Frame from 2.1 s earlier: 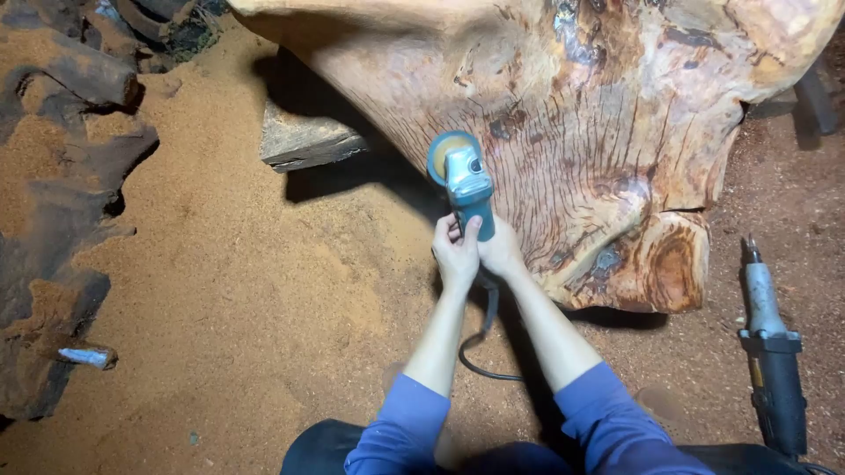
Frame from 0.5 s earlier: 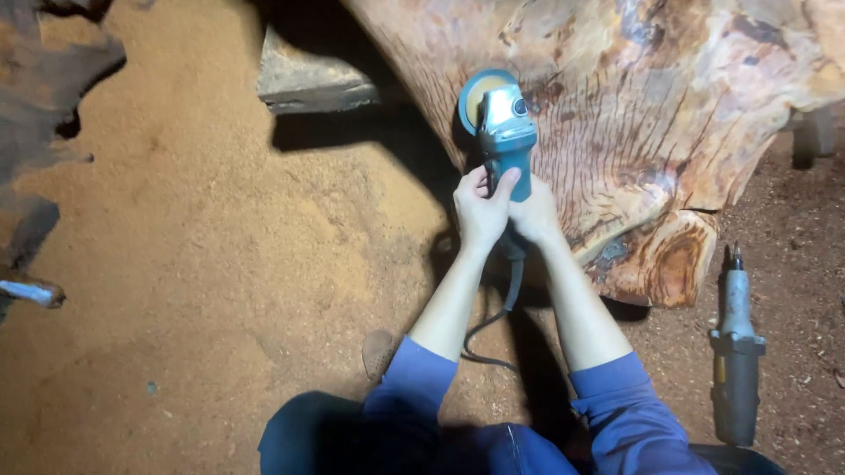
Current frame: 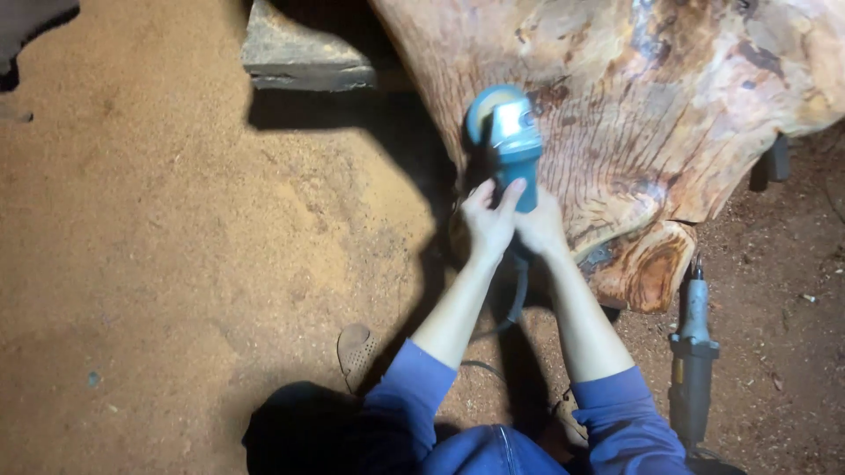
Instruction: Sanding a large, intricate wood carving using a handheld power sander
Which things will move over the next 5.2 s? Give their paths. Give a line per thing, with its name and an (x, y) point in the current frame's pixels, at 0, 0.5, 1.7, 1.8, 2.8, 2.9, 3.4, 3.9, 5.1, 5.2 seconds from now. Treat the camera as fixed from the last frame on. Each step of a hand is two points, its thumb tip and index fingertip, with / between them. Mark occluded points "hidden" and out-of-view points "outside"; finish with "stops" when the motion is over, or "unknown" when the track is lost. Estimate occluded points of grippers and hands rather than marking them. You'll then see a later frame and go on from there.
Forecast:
teal corded power sander: (515, 149) (512, 159) (495, 179) (507, 175) (485, 192) (466, 201) (454, 190) (466, 230) (483, 189) (495, 193)
left hand: (524, 183)/(509, 179) (529, 193)/(504, 189) (495, 208)/(482, 203) (502, 206)/(493, 200) (492, 223)/(474, 218) (468, 235)/(458, 235) (456, 223)/(446, 232) (472, 256)/(459, 257) (494, 217)/(476, 219) (503, 223)/(481, 221)
right hand: (502, 208)/(512, 199) (495, 216)/(503, 213) (481, 228)/(486, 224) (487, 221)/(493, 219) (469, 235)/(480, 233) (457, 249)/(469, 241) (447, 237)/(464, 226) (447, 272)/(459, 266) (473, 242)/(478, 238) (474, 238)/(477, 241)

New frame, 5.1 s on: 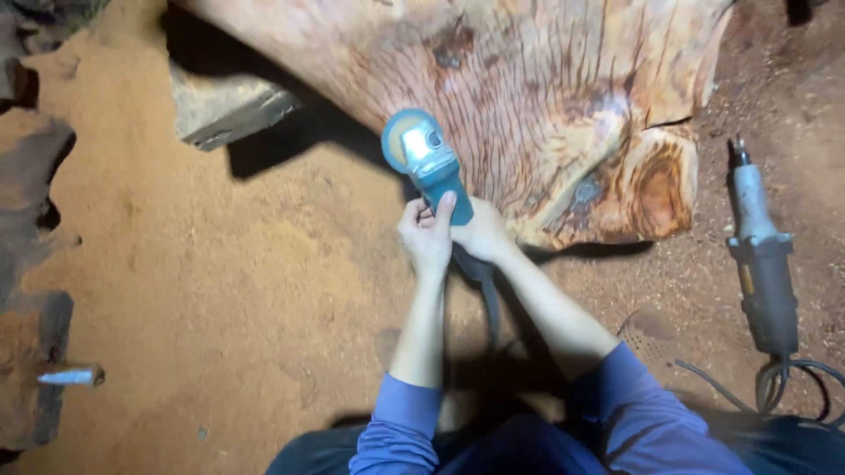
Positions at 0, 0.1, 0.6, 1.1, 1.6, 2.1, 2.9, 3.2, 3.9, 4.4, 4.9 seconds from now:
teal corded power sander: (434, 169) (452, 167) (451, 207) (445, 234) (466, 240) (460, 230) (463, 268) (473, 274) (460, 210) outside outside
left hand: (455, 194)/(441, 201) (467, 196)/(449, 201) (466, 233)/(456, 239) (456, 257)/(450, 266) (476, 268)/(461, 264) (469, 259)/(455, 258) (479, 289)/(471, 287) (488, 296)/(479, 292) (476, 234)/(464, 235) (513, 144)/(475, 107) (665, 270)/(687, 251)
right hand: (443, 227)/(450, 220) (446, 222)/(454, 222) (448, 256)/(462, 248) (448, 282)/(463, 263) (452, 283)/(466, 277) (443, 277)/(459, 268) (455, 309)/(474, 293) (465, 316)/(486, 299) (445, 260)/(465, 248) (679, 172)/(729, 157) outside

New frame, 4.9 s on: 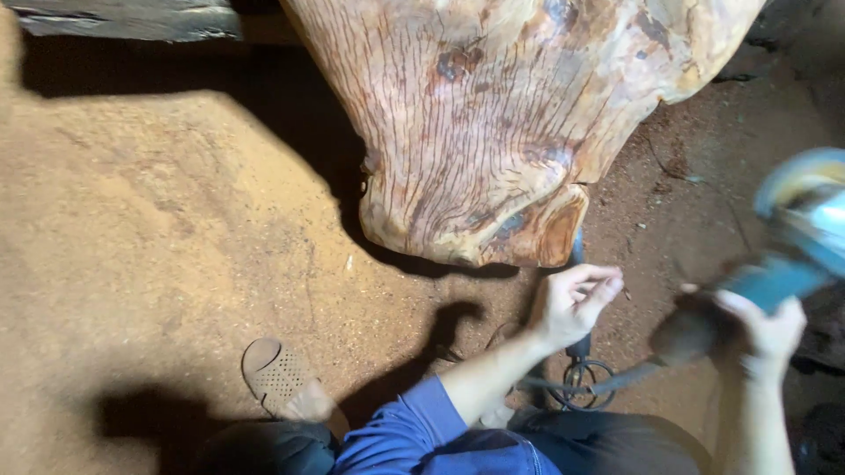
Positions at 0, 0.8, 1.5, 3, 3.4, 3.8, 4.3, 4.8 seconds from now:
teal corded power sander: (790, 264) (468, 163) (461, 168) (496, 167) (484, 165) (467, 168) (454, 167) (459, 173)
left hand: (617, 285)/(619, 274) (462, 182)/(457, 198) (447, 191)/(444, 206) (486, 180)/(482, 174) (472, 185)/(465, 180) (454, 186)/(453, 190) (442, 189)/(437, 189) (441, 190)/(438, 205)
right hand: (722, 293)/(750, 283) (441, 211)/(460, 192) (439, 214)/(456, 200) (459, 185)/(478, 185) (456, 188)/(470, 186) (438, 200)/(452, 198) (434, 200)/(442, 194) (438, 214)/(452, 207)

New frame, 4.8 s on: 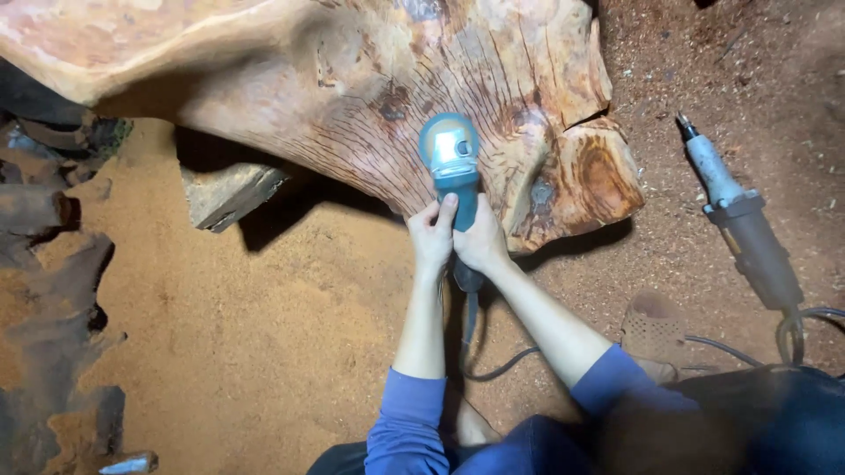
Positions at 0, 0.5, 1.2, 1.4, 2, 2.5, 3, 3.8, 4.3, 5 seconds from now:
teal corded power sander: (456, 177) (452, 179) (468, 165) (453, 181) (441, 181) (426, 183) (433, 193) (430, 214) (797, 79) outside
left hand: (451, 199)/(456, 212) (450, 198)/(458, 217) (466, 184)/(471, 199) (454, 202)/(460, 215) (445, 198)/(449, 217) (435, 201)/(434, 214) (436, 210)/(444, 223) (429, 264)/(412, 241) (492, 182)/(455, 154) (525, 215)/(512, 182)
right hand: (442, 225)/(464, 209) (440, 227)/(460, 203) (452, 213)/(476, 191) (439, 226)/(461, 206) (424, 228)/(443, 209) (414, 226)/(434, 207) (424, 239)/(444, 214) (431, 263)/(434, 235) (789, 68)/(760, 29) outside

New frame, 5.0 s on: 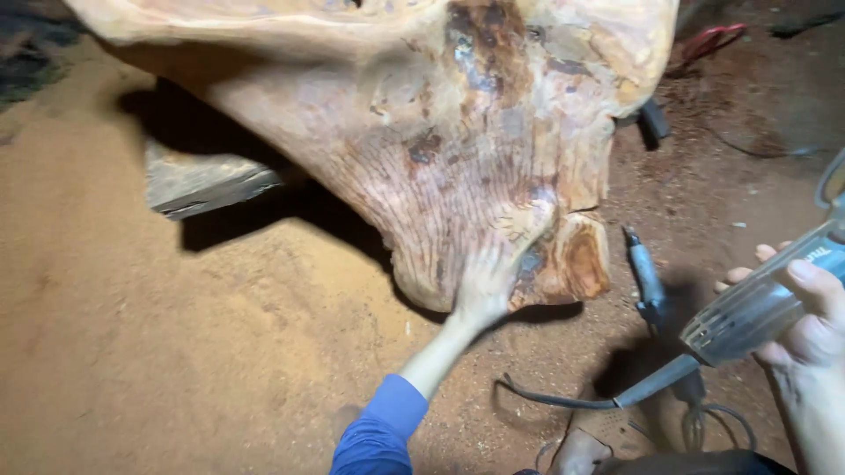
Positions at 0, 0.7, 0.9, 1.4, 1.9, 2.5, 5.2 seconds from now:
teal corded power sander: (799, 273) (743, 299) (763, 318) (524, 334) (545, 314) (535, 298) outside
left hand: (512, 275)/(507, 244) (483, 319)/(503, 295) (485, 346)/(500, 312) (524, 368)/(535, 363) (551, 338)/(554, 342) (541, 319)/(543, 330) (434, 242)/(394, 219)
right hand: (792, 267)/(781, 249) (728, 295)/(709, 298) (713, 332)/(712, 335) (528, 382)/(547, 346) (538, 351)/(557, 334) (533, 330)/(550, 311) outside

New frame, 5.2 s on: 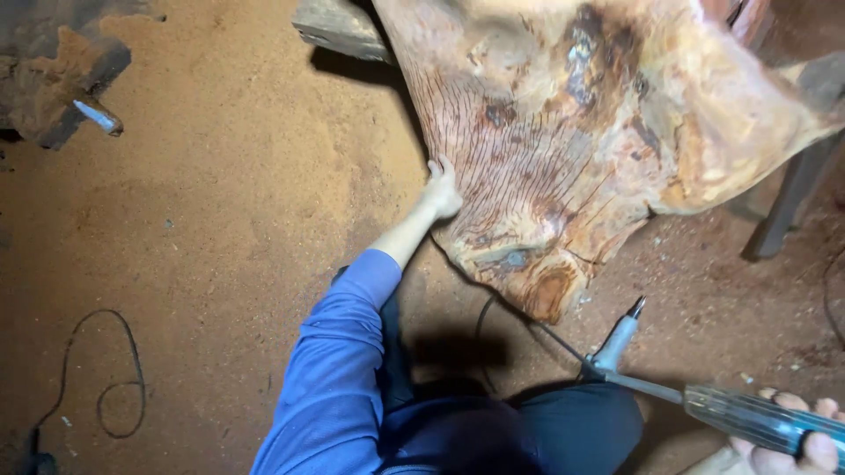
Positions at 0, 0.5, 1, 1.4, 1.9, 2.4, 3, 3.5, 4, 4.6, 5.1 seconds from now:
teal corded power sander: (787, 427) (749, 441) (700, 458) (524, 297) (499, 131) outside (609, 20) (586, 72) (593, 29) (577, 59) (563, 86)
left hand: (455, 196)/(441, 157) (442, 204)/(444, 189) (349, 289)/(365, 274) (315, 304)/(324, 302) (464, 132)/(472, 139) outside/(560, 8) (583, 47)/(576, 74) (573, 73)/(567, 112) (571, 29)/(583, 78) (563, 76)/(556, 115) (548, 95)/(535, 125)

